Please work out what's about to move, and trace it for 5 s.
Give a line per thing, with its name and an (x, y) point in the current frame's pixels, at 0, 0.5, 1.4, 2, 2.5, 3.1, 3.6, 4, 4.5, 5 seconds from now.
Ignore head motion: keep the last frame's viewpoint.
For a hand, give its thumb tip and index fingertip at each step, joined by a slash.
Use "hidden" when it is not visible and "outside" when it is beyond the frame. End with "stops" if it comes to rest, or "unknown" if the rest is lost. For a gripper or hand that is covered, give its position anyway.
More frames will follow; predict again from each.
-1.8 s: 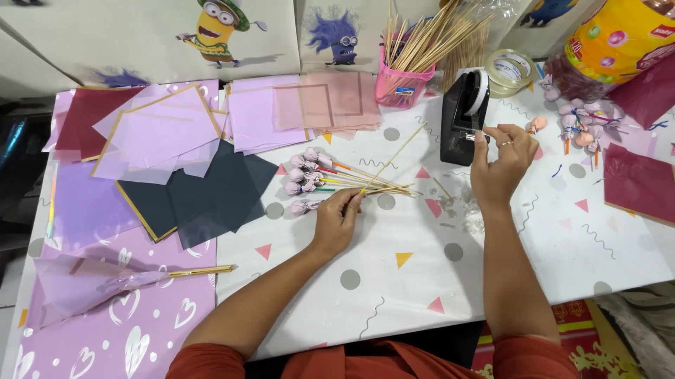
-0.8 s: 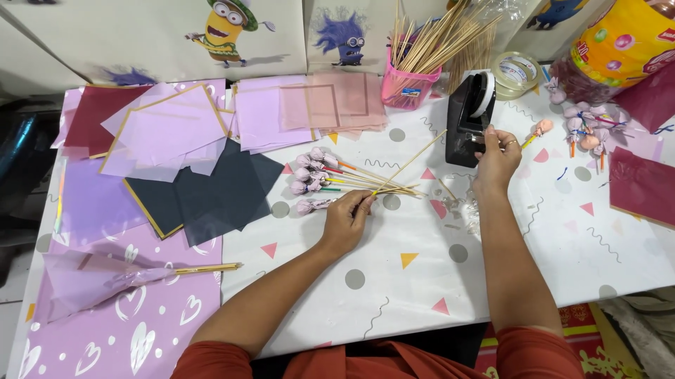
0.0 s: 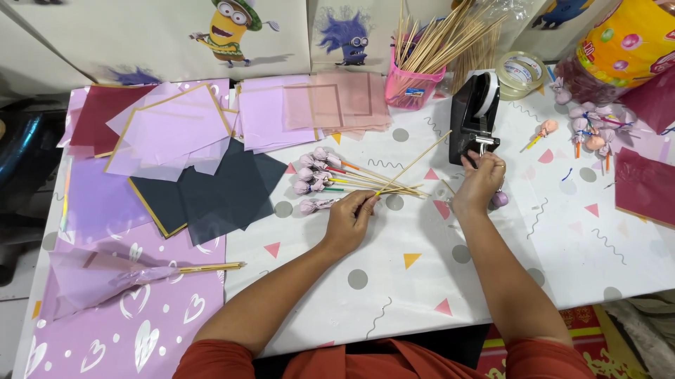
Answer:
purple lollipop with yellow stick: (377, 195) (376, 193) (376, 194) (376, 194) (375, 195) (374, 196) (375, 197) (376, 196) (380, 199) (388, 212)
wooden skewer: (415, 162) (414, 160) (411, 158) (411, 158) (411, 158) (414, 159) (416, 160) (416, 160) (425, 166) (436, 185)
left hand: (372, 196)/(377, 198) (373, 196)/(378, 198) (375, 196)/(378, 189) (375, 196)/(379, 187) (372, 198)/(370, 179) (373, 199)/(371, 179) (374, 199)/(377, 181) (375, 198)/(381, 188) (376, 201)/(381, 197) (386, 212)/(390, 211)
right hand: (484, 156)/(486, 159) (456, 160)/(455, 166) (407, 186)/(409, 193) (402, 190)/(404, 199) (398, 193)/(401, 202) (391, 196)/(394, 204) (389, 193)/(391, 201) (390, 192)/(392, 200) (391, 187)/(393, 195) (389, 197)/(387, 199)

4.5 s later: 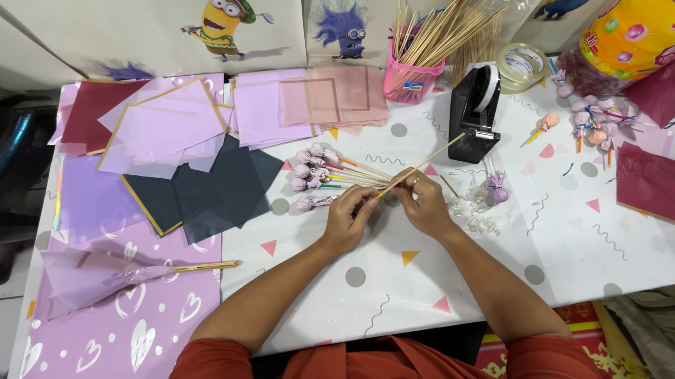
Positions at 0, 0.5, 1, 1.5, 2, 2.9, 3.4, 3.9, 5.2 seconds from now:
purple lollipop with yellow stick: (379, 196) (387, 209) (381, 201) (379, 193) (382, 203) (379, 204) (371, 220) (373, 222) (377, 207)
wooden skewer: (424, 162) (435, 181) (435, 178) (425, 163) (426, 164) (426, 156) (430, 161) (430, 162) (447, 157)
left hand: (374, 198)/(380, 194) (384, 209)/(389, 208) (379, 206)/(383, 199) (373, 198)/(377, 191) (377, 202)/(384, 207) (387, 207)/(385, 197) (380, 205)/(388, 216) (384, 211)/(388, 222) (385, 209)/(383, 189)
right hand: (389, 184)/(392, 192) (388, 194)/(386, 196) (390, 189)/(392, 165) (384, 195)/(384, 191) (388, 193)/(383, 188) (392, 188)/(394, 193) (391, 195)/(389, 196) (392, 198)/(388, 193) (406, 181)/(405, 185)

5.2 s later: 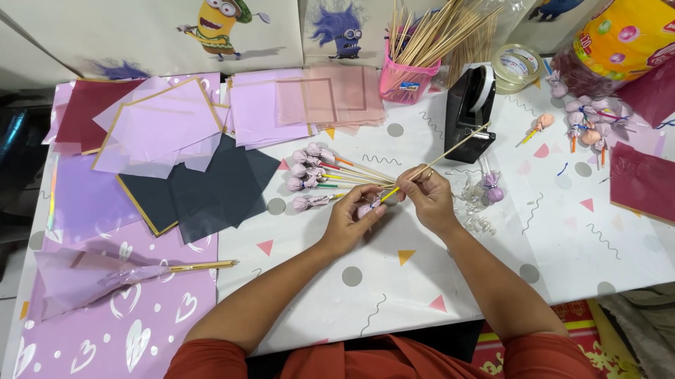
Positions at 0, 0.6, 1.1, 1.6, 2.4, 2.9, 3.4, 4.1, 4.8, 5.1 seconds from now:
purple lollipop with yellow stick: (373, 206) (342, 174) (332, 160) stops
wooden skewer: (443, 156) (401, 167) (382, 174) (376, 173) (376, 173) (376, 173) (376, 173) hidden hidden hidden
peach lollipop with yellow stick: (542, 124) (542, 124) (542, 124) (542, 124) (542, 124) (542, 124) (542, 124) (542, 124) (540, 122) (576, 106)
left hand: (381, 208)/(380, 189) (334, 175)/(344, 172) (397, 228)/(401, 215) (388, 219)/(390, 207) (384, 209)/(377, 177) (383, 210)/(377, 178) (378, 208)/(366, 180) (379, 203)/(370, 175) stops
right hand: (402, 180)/(401, 184) (398, 171)/(402, 159) (390, 174)/(390, 178) (385, 172)/(388, 176) (384, 176)/(386, 176) (383, 175)/(385, 175) (383, 174)/(385, 174) (427, 158)/(435, 149) (511, 136)/(526, 134) (561, 129)/(573, 117)

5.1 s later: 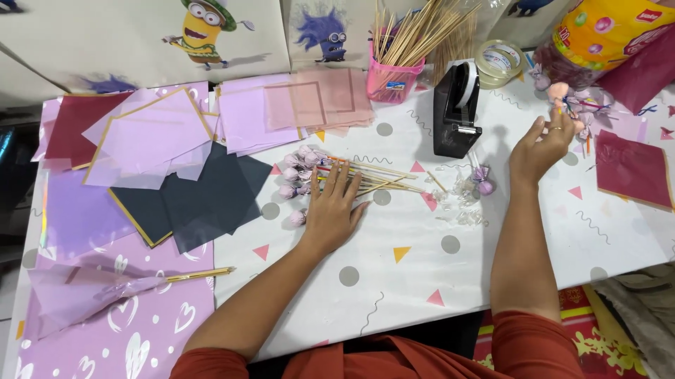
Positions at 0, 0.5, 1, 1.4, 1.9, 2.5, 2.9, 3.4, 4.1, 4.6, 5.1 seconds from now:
peach lollipop with yellow stick: (558, 97) (371, 196) (368, 190) (371, 198) (374, 206) (373, 206) (372, 206) (373, 205) (362, 189) stops
wooden skewer: hidden hidden hidden hidden hidden hidden hidden hidden (493, 16) (418, 157) (417, 157)
left hand: (368, 202)/(359, 173) (374, 204)/(363, 170) (363, 200)/(367, 182) (367, 203)/(366, 198) (372, 208)/(366, 208) (371, 208)/(360, 209) (371, 208)/(358, 210) (371, 208)/(358, 211) (357, 198)/(362, 184) stops
right hand: (545, 120)/(555, 108) (369, 199)/(374, 201) (424, 150)/(431, 146) (475, 125)/(475, 123) (454, 116)/(457, 114) (411, 32)/(396, 28) (413, 42)/(399, 44) (402, 51)/(405, 55) (472, 44)/(469, 46) (395, 169)/(396, 168) (395, 168)/(395, 167)

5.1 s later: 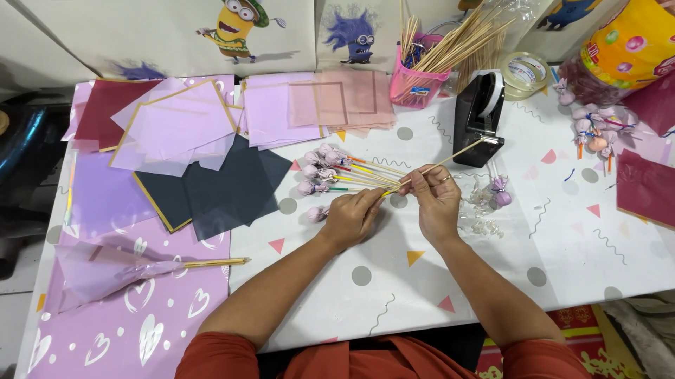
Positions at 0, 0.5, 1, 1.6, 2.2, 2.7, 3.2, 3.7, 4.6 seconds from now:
wooden skewer: (441, 163) (442, 164) (443, 174) (444, 189) (443, 196) (420, 165) (426, 168) stops
left hand: (381, 199)/(384, 192) (381, 200)/(384, 192) (371, 196)/(380, 191) (374, 197)/(379, 199) (372, 203)/(380, 203) (366, 191)/(372, 188) (372, 192)/(376, 189) stops
right hand: (417, 173)/(418, 172) (412, 175)/(413, 177) (403, 188)/(403, 187) (400, 192)/(400, 195) (394, 197)/(394, 200) (474, 140)/(478, 137) (495, 128)/(497, 134) (494, 130)/(492, 133) (498, 147)/(500, 153)

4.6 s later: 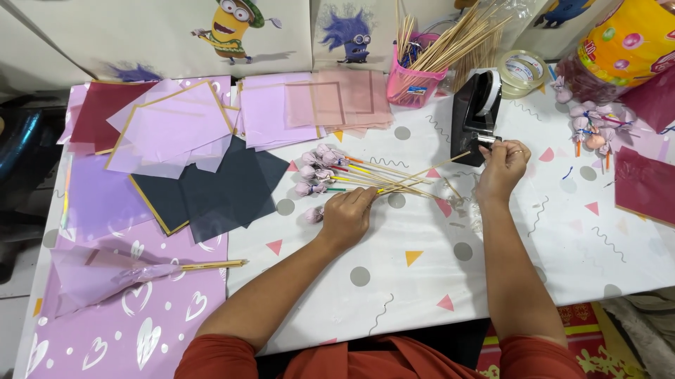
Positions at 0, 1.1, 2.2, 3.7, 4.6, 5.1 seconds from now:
peach lollipop with yellow stick: (380, 192) (381, 191) (374, 185) (377, 186) (383, 207) (377, 187)
wooden skewer: (426, 171) (428, 171) (417, 159) (424, 158) (440, 200) (429, 168)
left hand: (374, 191)/(376, 192) (375, 191)/(376, 192) (367, 190)/(372, 186) (372, 192)/(377, 185) (384, 206)/(391, 205) (365, 191)/(376, 185)
right hand: (495, 145)/(497, 151) (488, 156)/(491, 158) (441, 163)/(440, 169) (389, 186)/(391, 184) (389, 198)/(409, 156) (407, 187)/(388, 186)

